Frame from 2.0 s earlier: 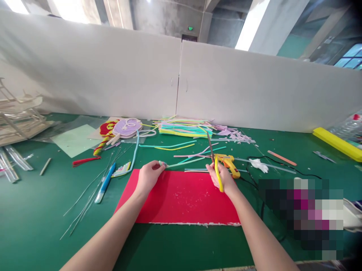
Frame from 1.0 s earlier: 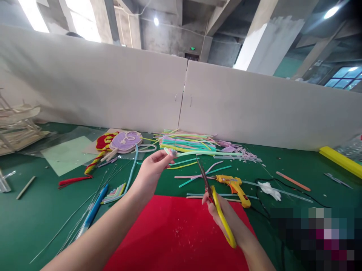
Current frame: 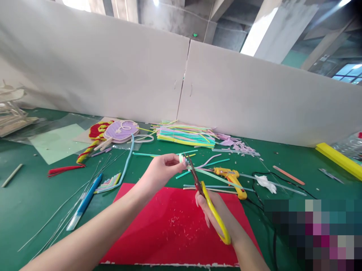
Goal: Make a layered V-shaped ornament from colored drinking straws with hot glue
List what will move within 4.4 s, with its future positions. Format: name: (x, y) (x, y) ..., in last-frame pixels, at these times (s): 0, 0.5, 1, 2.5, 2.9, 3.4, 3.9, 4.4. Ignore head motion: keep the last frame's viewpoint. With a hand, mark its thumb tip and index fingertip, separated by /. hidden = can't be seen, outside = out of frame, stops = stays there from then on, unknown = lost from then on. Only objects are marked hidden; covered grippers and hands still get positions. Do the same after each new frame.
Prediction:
scissors with yellow and red handles: (204, 195) (204, 195) (203, 195) (210, 178) (210, 181) (210, 181) (210, 181) (208, 180)
small layered V-shaped straw ornament: (183, 160) (182, 159) (182, 160) (187, 174) (182, 190) (181, 193) stops
left hand: (190, 162)/(186, 170) (188, 163)/(185, 169) (189, 163)/(186, 169) (189, 173)/(189, 177) (181, 189)/(181, 191) (174, 187)/(175, 187) (169, 188)/(177, 185) (164, 188)/(175, 186)
right hand: (196, 199)/(194, 191) (198, 198)/(195, 191) (199, 198)/(196, 193) (214, 181)/(213, 177) (192, 190)/(191, 188) (187, 191)/(188, 193) (192, 189)/(192, 190) (216, 189)/(215, 182)

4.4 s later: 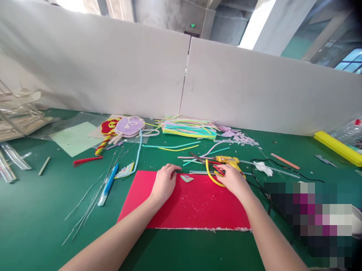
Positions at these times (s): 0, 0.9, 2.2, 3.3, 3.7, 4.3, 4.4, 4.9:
scissors with yellow and red handles: (210, 166) (192, 143) (195, 143) stops
long lilac straw: (211, 149) (211, 149) (198, 172) (213, 153) (208, 164) (239, 155) (237, 156) (236, 153)
yellow hot glue gun: (231, 163) (231, 163) (231, 163) (231, 163) (231, 163) (231, 163) (230, 162) (232, 156)
right hand: (218, 174)/(217, 168) (204, 147)/(198, 145) (200, 165)/(197, 167) (211, 151)/(211, 151) (221, 161)/(218, 162) (238, 163)/(239, 167) (238, 165)/(238, 169) (239, 162)/(236, 163)

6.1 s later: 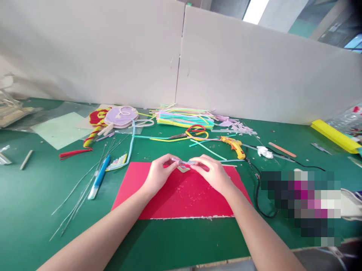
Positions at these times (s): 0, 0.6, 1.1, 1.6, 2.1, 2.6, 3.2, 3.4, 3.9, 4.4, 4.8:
long lilac straw: (192, 163) (200, 165) (206, 164) (199, 170) (204, 168) (203, 164) (204, 167) (205, 167) stops
left hand: (180, 162)/(180, 163) (183, 165)/(181, 165) (184, 168)/(184, 169) (185, 170)/(184, 172) (186, 170)/(184, 171) (184, 166)/(183, 168) (187, 171)/(184, 173) (187, 172)/(184, 175) (187, 171)/(184, 175) (184, 170)/(184, 170) (184, 172)/(184, 173)
right hand: (194, 167)/(190, 164) (191, 168)/(188, 169) (191, 170)/(186, 169) (196, 166)/(192, 162) (203, 160)/(204, 149) (191, 170)/(190, 167) (193, 174)/(190, 173) (193, 175)/(192, 175) (196, 173)/(194, 174) (193, 171)/(191, 173) (194, 170)/(192, 172)

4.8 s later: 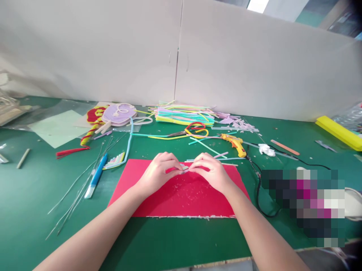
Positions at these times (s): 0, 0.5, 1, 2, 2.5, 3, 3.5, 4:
left hand: (182, 170)/(182, 172) (183, 145)/(186, 149) (168, 153)/(172, 156) (177, 170)/(180, 167) (177, 170)/(180, 168) (179, 170)/(182, 166) (179, 172)/(181, 172) (178, 170)/(180, 171)

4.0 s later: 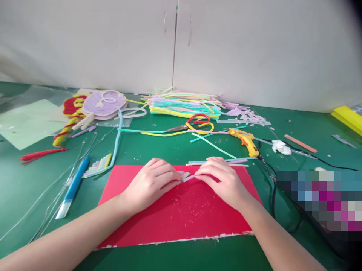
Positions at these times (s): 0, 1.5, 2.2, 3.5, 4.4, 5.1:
left hand: (178, 180)/(180, 181) (173, 167)/(177, 167) (181, 184)/(180, 184) (180, 179)/(185, 175) (178, 178)/(185, 176) (177, 174)/(185, 175)
right hand: (199, 175)/(198, 178) (200, 179)/(198, 181) (199, 176)/(198, 180) (195, 174)/(194, 178) (193, 174)/(189, 175) (190, 176)/(188, 178)

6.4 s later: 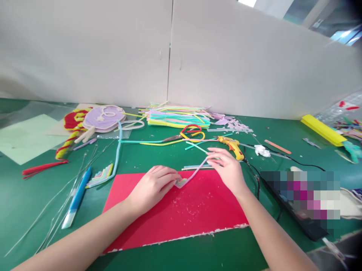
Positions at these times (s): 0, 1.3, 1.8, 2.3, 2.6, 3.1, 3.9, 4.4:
scissors with yellow and red handles: (186, 135) (222, 130) (214, 156) (220, 162) (219, 165) (229, 182) (233, 192) (231, 193)
left hand: (175, 180)/(181, 179) (171, 174)/(177, 175) (173, 166)/(175, 170) (178, 175)/(178, 176) (165, 172)/(166, 174) (181, 179)/(180, 178) (181, 180)/(182, 180) (183, 186)/(182, 179)
right hand: (209, 161)/(207, 160) (212, 128)/(216, 133) (205, 152)/(209, 160) (215, 157)/(209, 169) (208, 161)/(209, 175) (218, 176)/(225, 190) (227, 195)/(238, 201) (222, 194)/(239, 203)

